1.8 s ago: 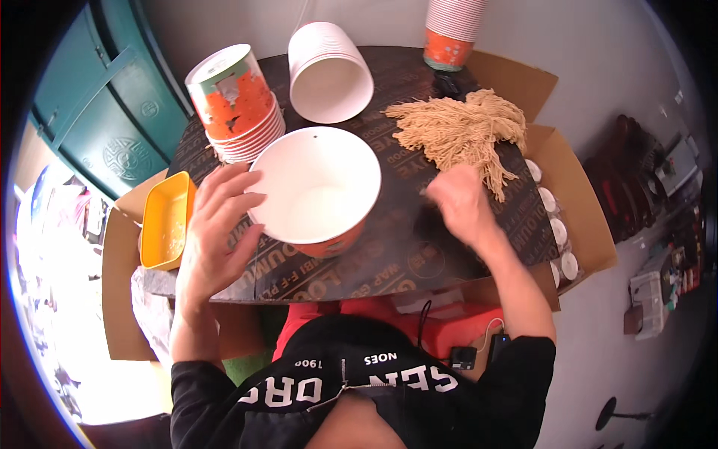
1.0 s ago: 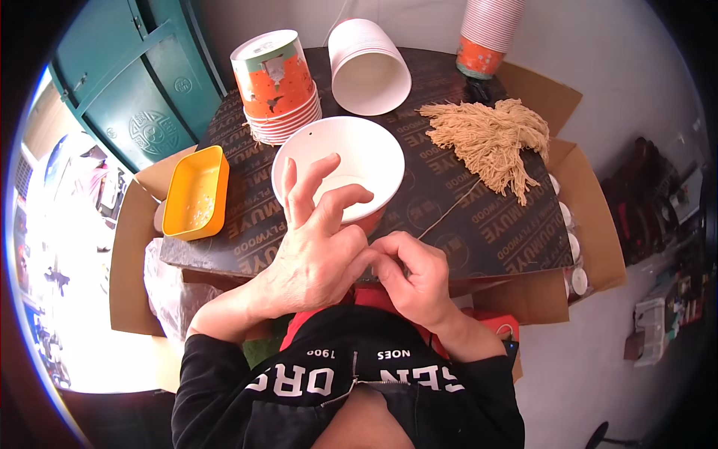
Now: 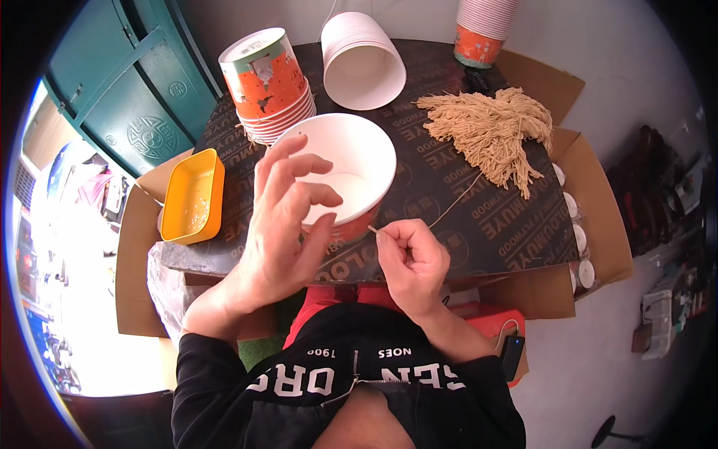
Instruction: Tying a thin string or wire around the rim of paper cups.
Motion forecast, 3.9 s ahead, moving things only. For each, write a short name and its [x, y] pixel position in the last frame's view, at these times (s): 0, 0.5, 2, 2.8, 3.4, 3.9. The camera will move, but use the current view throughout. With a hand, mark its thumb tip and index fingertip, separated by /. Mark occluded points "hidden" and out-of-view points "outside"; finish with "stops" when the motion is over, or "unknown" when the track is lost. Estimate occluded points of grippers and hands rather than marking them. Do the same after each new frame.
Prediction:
thin tan string: [438, 220] [437, 217] [435, 218] [389, 216] [384, 176] [383, 178]
left hand: [318, 218]/[330, 206] [322, 198]/[332, 191] [349, 189]/[345, 197] [366, 201]/[371, 195] [373, 202]/[373, 199] [371, 198]/[368, 194]
right hand: [379, 235]/[383, 238] [374, 228]/[381, 232] [373, 225]/[374, 223] [407, 215]/[400, 206] [403, 189]/[395, 177] [379, 207]/[387, 202]

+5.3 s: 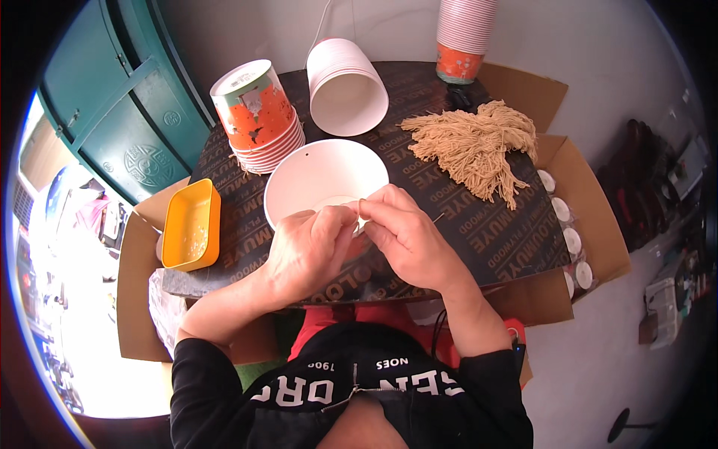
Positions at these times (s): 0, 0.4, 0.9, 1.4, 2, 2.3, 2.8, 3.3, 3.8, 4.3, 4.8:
orange and white paper tub: [328, 193] [325, 193] [325, 195] [325, 194] [318, 192] [317, 190] [314, 187] [320, 188] stops
thin tan string: [360, 219] [360, 223] [362, 216] [371, 222] [363, 220] [360, 219] [356, 225] [361, 222] [364, 231] stops
left hand: [352, 231]/[346, 220] [347, 228]/[344, 220] [351, 228]/[341, 219] [346, 217]/[344, 215] [338, 204]/[333, 204] [337, 203]/[333, 202] [336, 213]/[335, 205] [351, 225]/[350, 221] [356, 232]/[352, 226] [352, 232]/[348, 228] [338, 226]/[331, 222]
right hand: [368, 225]/[353, 209] [368, 221]/[363, 218] [365, 227]/[368, 221] [374, 244]/[371, 244] [385, 242]/[380, 234] [366, 238]/[369, 235] [371, 229]/[369, 228] [363, 218]/[356, 225] [377, 224]/[355, 225] [378, 234]/[355, 230] [378, 236]/[382, 233]

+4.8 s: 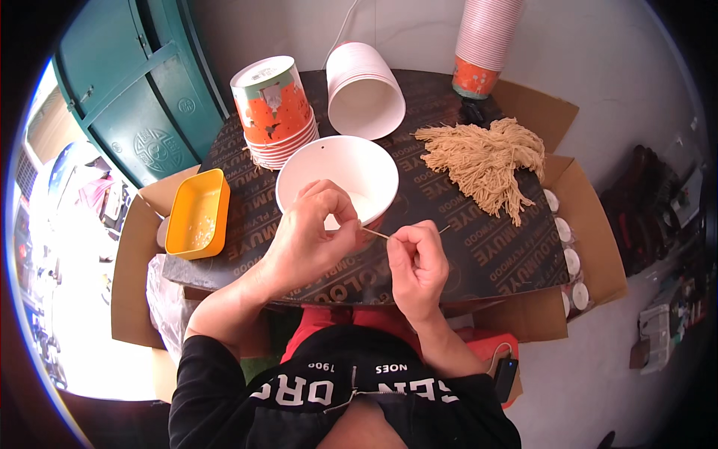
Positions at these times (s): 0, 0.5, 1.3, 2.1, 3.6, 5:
orange and white paper tub: [338, 189] [342, 192] [331, 190] [377, 197] [318, 188] [318, 196]
thin tan string: [377, 233] [368, 244] [367, 226] [440, 200] [374, 204] [378, 185]
left hand: [350, 228]/[344, 224] [342, 217]/[339, 216] [334, 203]/[331, 207] [311, 191]/[333, 179] [351, 274]/[344, 269] [317, 221]/[335, 199]
right hand: [388, 241]/[392, 238] [402, 256]/[399, 261] [410, 232]/[405, 240] [477, 182]/[469, 183] [368, 266]/[366, 259] [358, 240]/[365, 245]

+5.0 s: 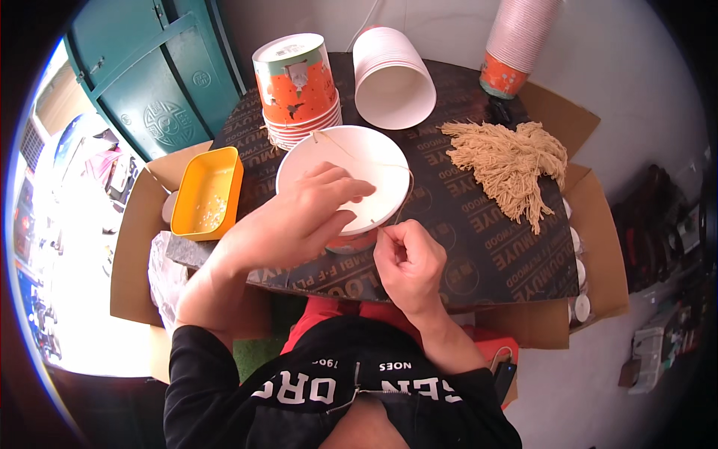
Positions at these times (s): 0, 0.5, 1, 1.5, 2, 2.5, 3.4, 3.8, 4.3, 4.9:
orange and white paper tub: [344, 186] [339, 186] [345, 189] [353, 191] [350, 190] [349, 191] [348, 183] [351, 181] [361, 188] [360, 185]
thin tan string: [407, 180] [405, 177] [407, 175] [348, 151] [389, 197] [390, 200] [386, 209] [383, 222] [388, 204] [386, 206]
left hand: [341, 213]/[363, 191] [355, 217]/[348, 219] [373, 219]/[372, 222] [387, 226]/[389, 220] [384, 222]/[382, 219] [381, 222]/[376, 217] [374, 220]/[373, 217] [372, 204]/[366, 205] [378, 202]/[373, 199] [358, 233]/[362, 228]
right hand: [381, 235]/[389, 242] [384, 239]/[389, 235] [394, 232]/[396, 225] [394, 181]/[385, 167] [398, 217]/[399, 210] [399, 226]/[398, 222] [393, 221]/[390, 215] [403, 243]/[399, 245] [395, 228]/[400, 226] [391, 225]/[397, 223]

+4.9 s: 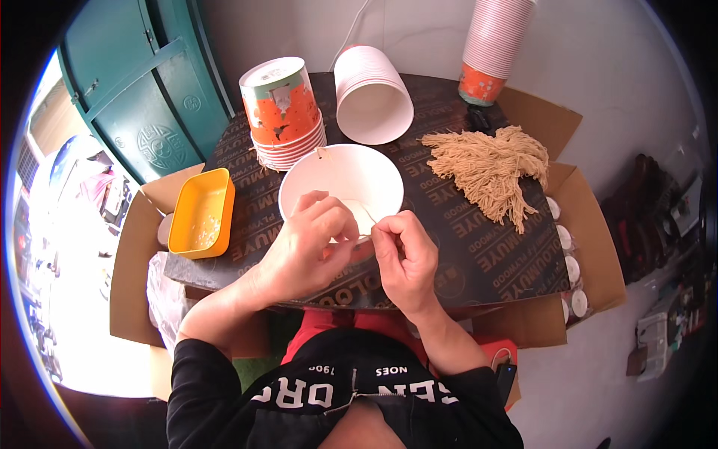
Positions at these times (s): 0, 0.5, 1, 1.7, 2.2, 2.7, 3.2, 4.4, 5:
orange and white paper tub: [342, 198] [340, 197] [346, 198] [345, 199] [366, 202] [374, 184] [376, 192] [271, 74] [279, 96]
thin tan string: [367, 216] [358, 209] [358, 205] [381, 234] [395, 227] [402, 197] [388, 204] hidden hidden
left hand: [343, 242]/[346, 237] [354, 240]/[354, 235] [357, 255]/[361, 239] [352, 251]/[352, 249] [344, 257]/[343, 257] [310, 203]/[301, 188] [315, 187]/[312, 193] [308, 99]/[305, 98] [350, 151]/[336, 127]
right hand: [374, 233]/[379, 231] [368, 245]/[369, 242] [373, 243]/[373, 246] [392, 231]/[399, 228] [411, 215]/[417, 218] [410, 214]/[413, 220] [362, 265]/[368, 264] [420, 250]/[419, 250] [414, 189]/[416, 179]

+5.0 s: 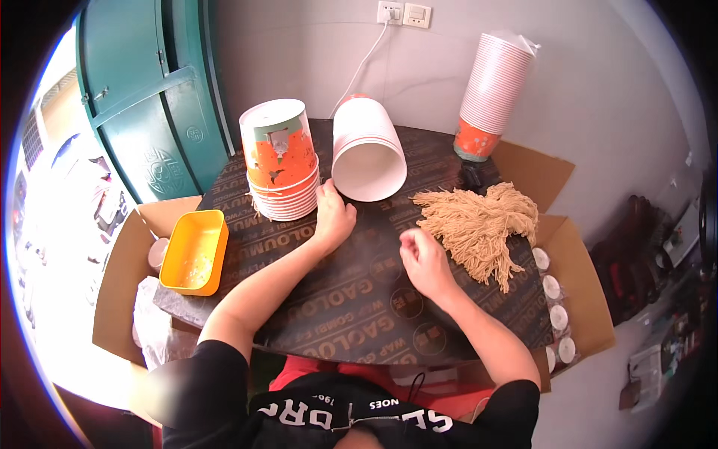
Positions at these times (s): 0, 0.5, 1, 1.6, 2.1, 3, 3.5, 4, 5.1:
orange and white paper tub: [369, 171] [374, 172] [376, 174] [372, 179] [360, 235] [339, 266] stops
thin tan string: hidden hidden hidden hidden hidden hidden hidden [446, 287] [438, 321]
left hand: [344, 205]/[331, 180] [349, 203]/[336, 175] [351, 201]/[343, 182] [349, 199]/[338, 172] [320, 232]/[319, 202] [252, 293]/[260, 272] [260, 300]/[263, 282] [272, 333]/[282, 329] [344, 354]/[343, 350]
right hand: [403, 249]/[405, 239] [404, 181]/[413, 173] [406, 189]/[410, 189] [397, 199]/[393, 207] [395, 238]/[389, 281] [511, 255]/[510, 257] [500, 236]/[499, 233] [457, 287]/[460, 290] [356, 353]/[355, 349]

